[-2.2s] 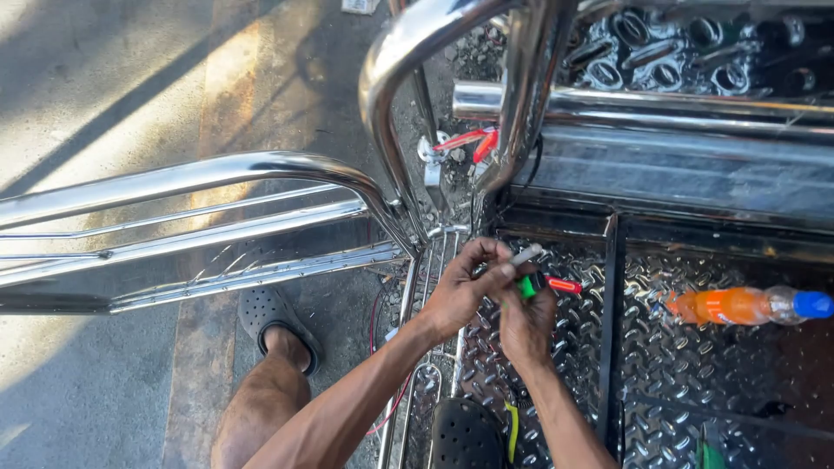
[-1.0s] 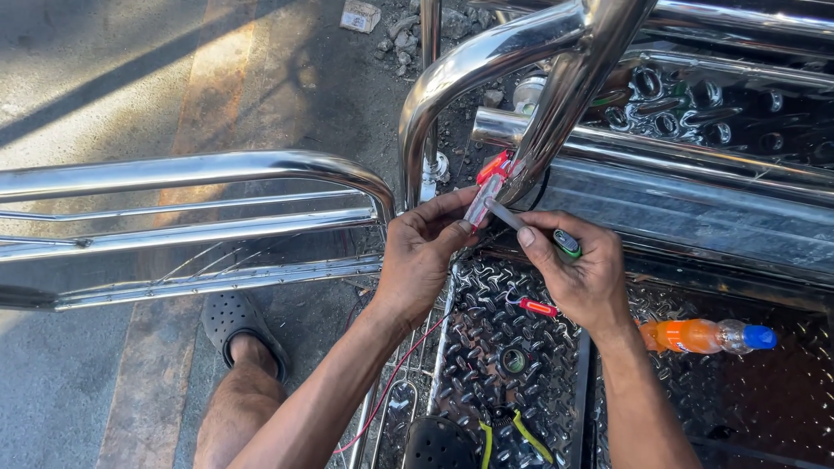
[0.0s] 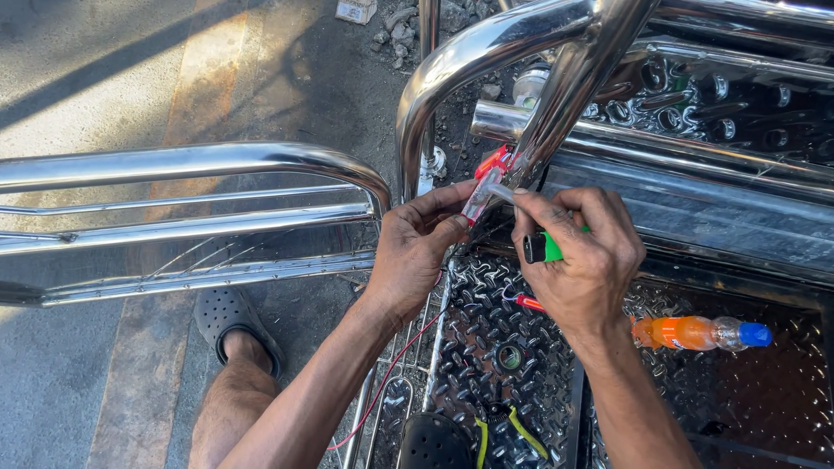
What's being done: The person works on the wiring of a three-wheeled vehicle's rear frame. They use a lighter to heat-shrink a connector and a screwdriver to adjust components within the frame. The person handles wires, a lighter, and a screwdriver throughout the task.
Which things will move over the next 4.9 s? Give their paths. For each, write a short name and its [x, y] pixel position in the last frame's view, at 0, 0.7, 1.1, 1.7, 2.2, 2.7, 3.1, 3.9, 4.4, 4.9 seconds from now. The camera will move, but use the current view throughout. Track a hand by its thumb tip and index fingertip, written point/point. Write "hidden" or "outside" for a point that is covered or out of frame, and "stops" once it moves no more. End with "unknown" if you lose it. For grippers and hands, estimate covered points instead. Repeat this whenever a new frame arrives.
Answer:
green lighter: [545, 246] [533, 249] [539, 262] [585, 347] [569, 339] [586, 335] [583, 335] [581, 332] stops
translucent glue stick: [504, 194] [505, 185] [509, 193] [542, 381] [536, 339] [547, 330] [546, 328] [543, 322] stops
red LED light module: [482, 195] [478, 196] [478, 200] [479, 188] [483, 177] [496, 165] [503, 164] [509, 163] stops
left hand: [468, 222]/[475, 186] [463, 219]/[471, 185] [463, 218]/[471, 183] [455, 208]/[469, 179] [450, 202]/[467, 182] [461, 177]/[474, 161] [467, 181]/[474, 158] [463, 184]/[476, 158] [464, 185]/[474, 160] [470, 182]/[484, 158]
right hand: [528, 203]/[516, 196] [529, 201]/[506, 197] [545, 208]/[512, 208] [550, 398]/[537, 379] [539, 352]/[537, 326] [556, 342]/[549, 320] [551, 341]/[545, 319] [547, 339]/[546, 319] stops

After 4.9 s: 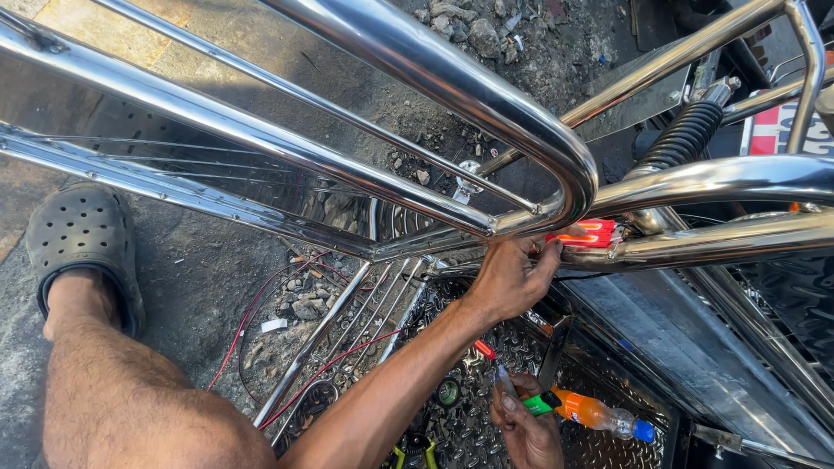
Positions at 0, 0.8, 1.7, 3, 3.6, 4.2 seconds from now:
green lighter: [541, 403] [541, 407] [545, 450] [534, 432] stops
translucent glue stick: [507, 383] [505, 382] [542, 407] [523, 397] stops
red LED light module: [580, 238] [596, 239] [597, 244] stops
left hand: [558, 245]/[580, 230] [574, 267]/[590, 249] [563, 293]/[579, 254] [558, 285]/[604, 238] [540, 304]/[603, 245] [581, 239]/[586, 241]
right hand: [506, 399]/[510, 383] [504, 402]/[506, 380] [532, 426]/[541, 410] [516, 413]/[526, 396] stops

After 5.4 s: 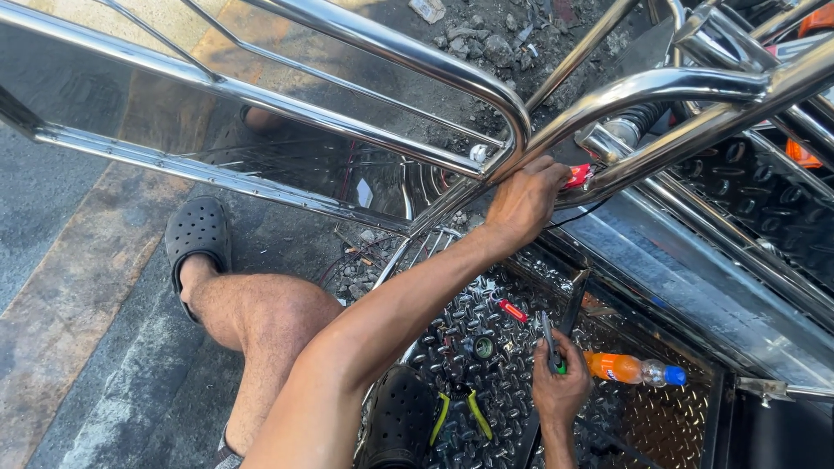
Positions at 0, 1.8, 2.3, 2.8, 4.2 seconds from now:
green lighter: [559, 365] hidden hidden hidden [570, 231]
translucent glue stick: [547, 334] hidden hidden hidden [568, 216]
left hand: [561, 179]/[569, 177] [565, 174]/[565, 156] [564, 177]/[565, 166] [543, 183]/[566, 168] [526, 218]/[523, 208]

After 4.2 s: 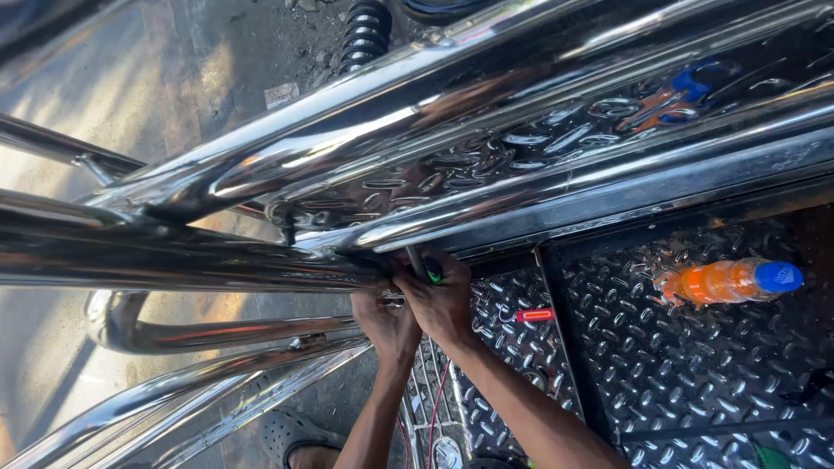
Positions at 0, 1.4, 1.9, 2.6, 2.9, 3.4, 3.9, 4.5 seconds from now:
green lighter: [433, 271] [482, 255] [474, 269] [457, 323] [456, 326] [440, 328] [468, 311] [452, 330]
translucent glue stick: [416, 262] [466, 246] [456, 250] [450, 307] [450, 304] [431, 314] [464, 297] [446, 308]
black wire: hidden [443, 302] [416, 288] [413, 290] [414, 288] [400, 282] [408, 285] [412, 294]
left hand: [406, 277]/[392, 275] [390, 307]/[413, 297] [385, 300]/[398, 289] [378, 307]/[398, 286] [394, 302]/[418, 276] [389, 305]/[410, 281] [396, 316]/[413, 284] [393, 327]/[418, 292]
right hand: [381, 267]/[390, 260] [447, 265]/[426, 251] [443, 270]/[433, 272] [439, 302]/[441, 299] [442, 298]/[447, 292] [428, 303]/[434, 286] [438, 291]/[457, 293] [425, 305]/[436, 303]

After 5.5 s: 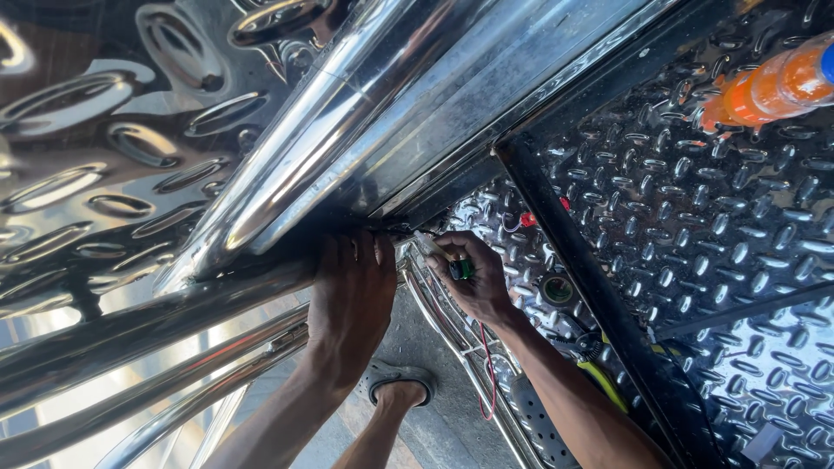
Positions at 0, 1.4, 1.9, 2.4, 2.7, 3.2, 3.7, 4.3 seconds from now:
green lighter: [463, 270] [509, 268] [501, 262] [478, 231] [486, 216] stops
translucent glue stick: [435, 249] [479, 261] [490, 246] [465, 223] [476, 207] [480, 205] [486, 201] hidden
black wire: [401, 231] [421, 228] [421, 228] [421, 228] [425, 231] [425, 237] [430, 235] [434, 227]
left hand: [367, 278]/[372, 247] [428, 275]/[426, 269] [425, 266]/[418, 251] [431, 248]/[431, 244] [431, 245]/[431, 243] [422, 258]/[418, 251] [443, 233]/[442, 240] [447, 224]/[440, 239]
right hand: [426, 259]/[432, 244] [476, 261]/[479, 257] [471, 255]/[481, 246] [449, 225]/[459, 238] [461, 203]/[470, 220] [465, 199]/[470, 210] [464, 204]/[470, 215] [454, 203]/[462, 210]

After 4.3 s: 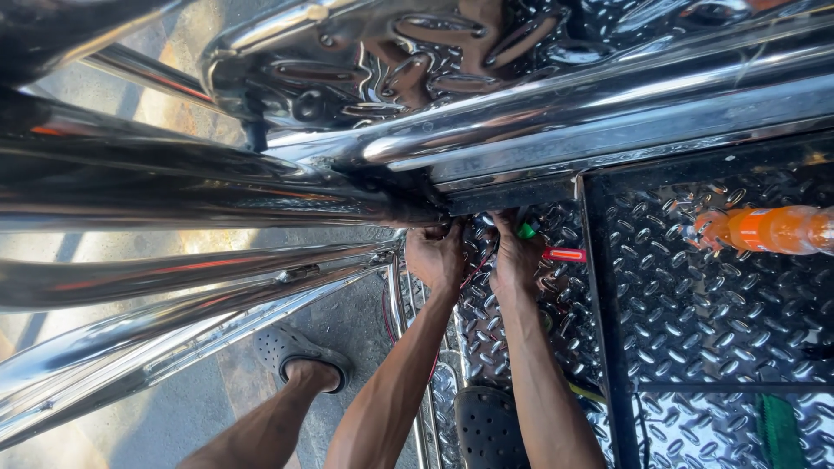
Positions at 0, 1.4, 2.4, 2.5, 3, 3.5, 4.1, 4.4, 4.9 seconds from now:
green lighter: [525, 231] [525, 236] [496, 232] [492, 230] [484, 233] [487, 234] [481, 257] [478, 239] [475, 232]
translucent glue stick: hidden hidden hidden hidden hidden hidden [468, 235] [462, 225] [464, 216]
black wire: [446, 223] [403, 232] [401, 224] [399, 224] [407, 240] [441, 244] [391, 210] [398, 207] [419, 186]
left hand: [460, 224]/[446, 236] [464, 222]/[450, 236] [452, 216]/[455, 232] [450, 217]/[451, 231] [455, 243]/[453, 227] [465, 311]/[482, 285] [445, 228]/[457, 216] [451, 237]/[463, 231] [409, 259]/[435, 197]
right hand: [494, 208]/[497, 218] [499, 214]/[499, 220] [455, 226]/[462, 223] [450, 223]/[458, 221] [450, 220]/[453, 232] [455, 219]/[457, 233] [442, 236]/[448, 253] [428, 232]/[428, 225] [450, 220]/[443, 219]

